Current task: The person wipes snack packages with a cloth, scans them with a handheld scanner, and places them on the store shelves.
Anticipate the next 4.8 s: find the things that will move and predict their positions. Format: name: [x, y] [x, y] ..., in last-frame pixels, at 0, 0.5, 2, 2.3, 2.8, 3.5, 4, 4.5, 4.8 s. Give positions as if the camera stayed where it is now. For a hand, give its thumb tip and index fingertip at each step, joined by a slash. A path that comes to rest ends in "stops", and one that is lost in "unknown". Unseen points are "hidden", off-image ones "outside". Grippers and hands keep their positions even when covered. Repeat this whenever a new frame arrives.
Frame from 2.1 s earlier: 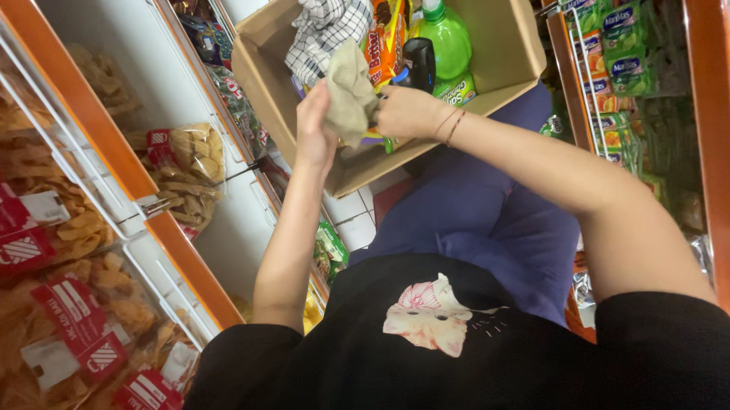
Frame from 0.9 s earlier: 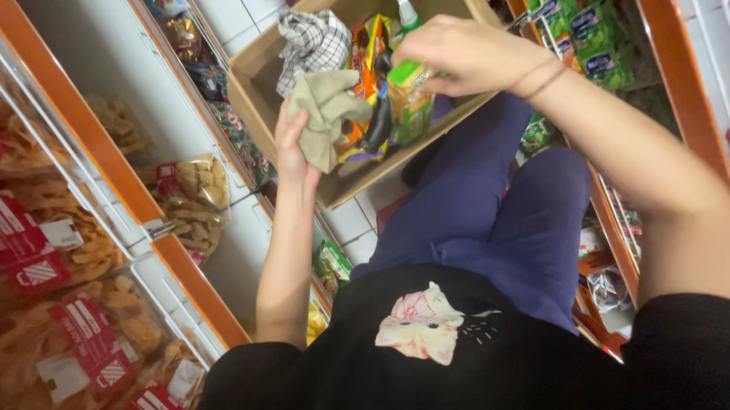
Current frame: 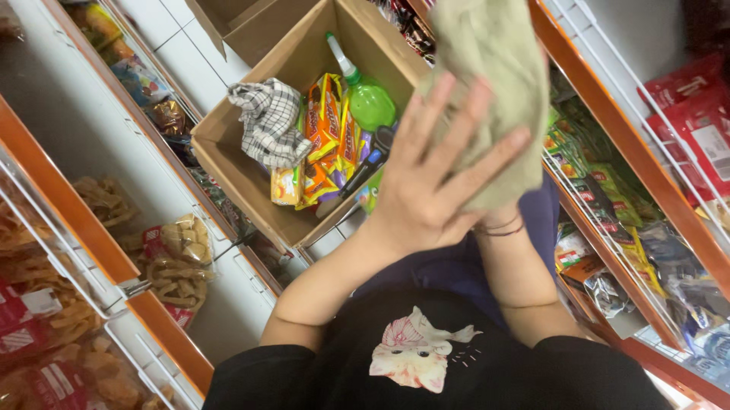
olive green cloth: [493, 91] [548, 125] [484, 87] [497, 137] [382, 89] [359, 137] stops
checkered cloth: [269, 123] [269, 123] [269, 123] [269, 123] [269, 123] [259, 118] [312, 93] [419, 96] [470, 123]
green Sari Gandum biscuit pack: hidden hidden [472, 195] [514, 112] [446, 173] [410, 148] [398, 138] [447, 120] [463, 156]
left hand: [491, 201]/[508, 141] [543, 235]/[582, 192] [493, 162]/[521, 115] [496, 203]/[525, 163] [370, 72]/[368, 52] [293, 119]/[300, 102] [294, 112]/[286, 62] [448, 137]/[437, 81] [474, 155]/[481, 89]
right hand: [493, 129]/[488, 77] [599, 135]/[584, 89] [514, 144]/[485, 118] [542, 113]/[498, 96] [459, 141]/[430, 136] [415, 112]/[388, 110] [406, 95]/[378, 93] [458, 87]/[424, 69] [480, 117]/[450, 93]

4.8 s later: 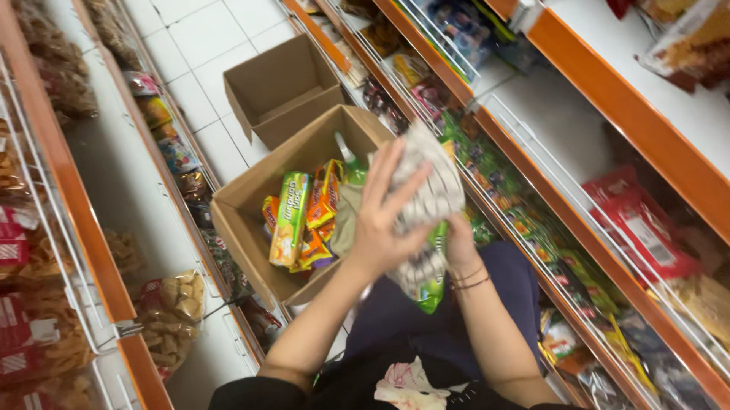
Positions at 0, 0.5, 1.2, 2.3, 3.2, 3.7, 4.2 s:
checkered cloth: [422, 199] [484, 248] [445, 293] [459, 213] [342, 204] [313, 191] [313, 191]
green Sari Gandum biscuit pack: [438, 233] [483, 266] [605, 231] [454, 291] [417, 240] [422, 218] [416, 214]
left hand: [429, 224]/[427, 177] [471, 260]/[481, 224] [441, 273]/[443, 249] [464, 248]/[480, 230] [346, 190]/[340, 178] [374, 227]/[384, 216] [367, 237]/[372, 205]
right hand: [445, 201]/[423, 182] [506, 233]/[478, 210] [653, 250]/[615, 202] [481, 246]/[462, 231] [432, 233]/[417, 218] [442, 207]/[416, 204] [434, 204]/[411, 201]

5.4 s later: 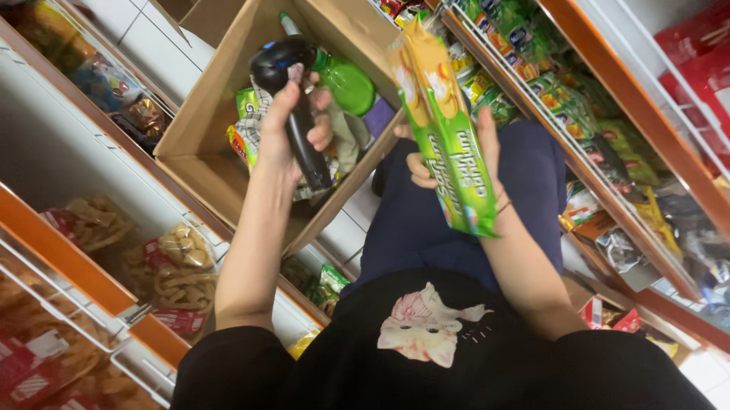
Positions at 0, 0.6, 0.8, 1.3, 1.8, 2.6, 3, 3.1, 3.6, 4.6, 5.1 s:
green Sari Gandum biscuit pack: [445, 131] [454, 113] [453, 113] [456, 120] [563, 173] outside outside outside outside outside outside
black handheld barcode scanner: [287, 85] [393, 153] [388, 152] [334, 96] hidden hidden hidden hidden hidden hidden hidden
left hand: [298, 98]/[314, 83] [373, 210]/[387, 175] [369, 210]/[384, 175] [348, 131]/[322, 96] [400, 130]/[385, 96] outside outside outside outside outside outside
right hand: [488, 113]/[417, 103] [453, 142]/[458, 65] [454, 144]/[459, 68] [449, 161]/[479, 86] [542, 219]/[614, 177] outside outside outside outside outside outside

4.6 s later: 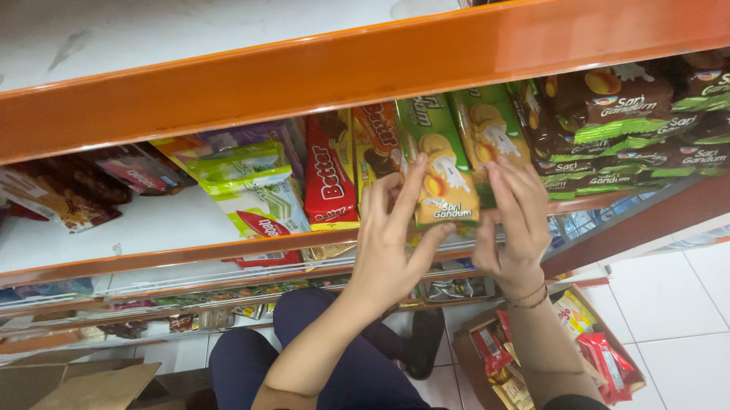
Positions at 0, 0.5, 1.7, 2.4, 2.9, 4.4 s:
left hand: [451, 230]/[423, 162] [440, 212]/[411, 172] outside/[169, 406] outside outside outside
right hand: [478, 213]/[486, 170] [461, 201]/[462, 189] [225, 364]/[217, 365] outside outside outside

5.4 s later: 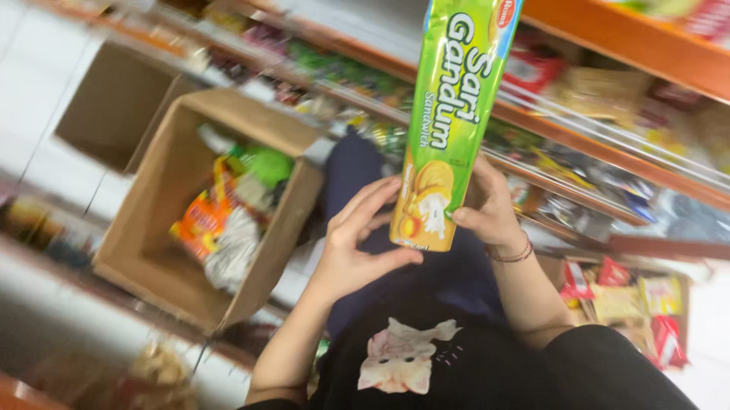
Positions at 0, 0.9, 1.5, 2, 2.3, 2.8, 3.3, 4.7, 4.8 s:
green Sari Gandum biscuit pack: [454, 114] outside outside outside outside outside hidden hidden hidden
left hand: [419, 256]/[400, 183] outside outside outside outside outside [465, 180]/[479, 166] [216, 213]/[207, 200] [234, 200]/[221, 187]
right hand: [453, 213]/[443, 148] outside outside outside outside outside [596, 151]/[625, 142] [239, 200]/[238, 185] [241, 201]/[239, 185]

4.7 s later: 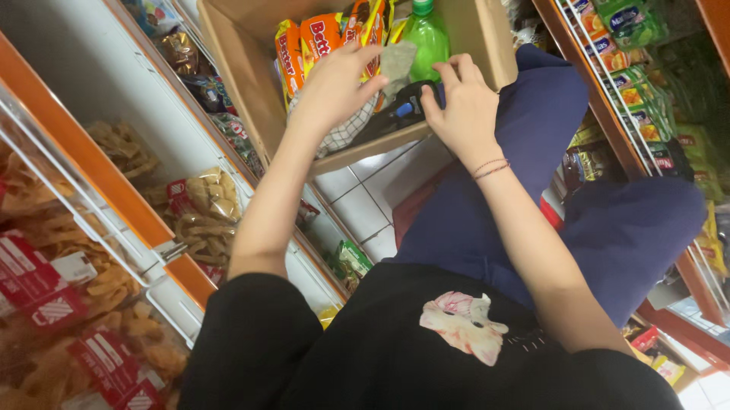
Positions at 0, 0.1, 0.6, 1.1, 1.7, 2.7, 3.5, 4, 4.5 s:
olive green cloth: [397, 63] [400, 61] [400, 67] [460, 32] [482, 25] outside hidden hidden hidden
checkered cloth: [342, 125] [342, 125] [342, 125] [342, 125] [325, 120] outside outside outside outside
green spray bottle: [425, 46] [425, 46] [425, 46] [425, 46] [425, 46] [425, 35] [283, 92] [271, 111] [275, 44]
open cardboard box of snacks: [356, 68] [356, 68] [356, 68] [356, 68] [356, 68] [356, 68] [356, 68] [362, 57] [365, 31]
left hand: [383, 85]/[377, 63] [394, 78]/[387, 53] [391, 78]/[389, 68] [418, 29]/[424, 9] [350, 131]/[345, 91] [425, 30]/outside [232, 44]/[220, 37] [223, 6]/[237, 34] outside
right hand: [425, 89]/[436, 69] [426, 90]/[437, 70] [424, 92]/[440, 60] [465, 49]/[484, 8] [499, 38]/outside outside outside outside outside

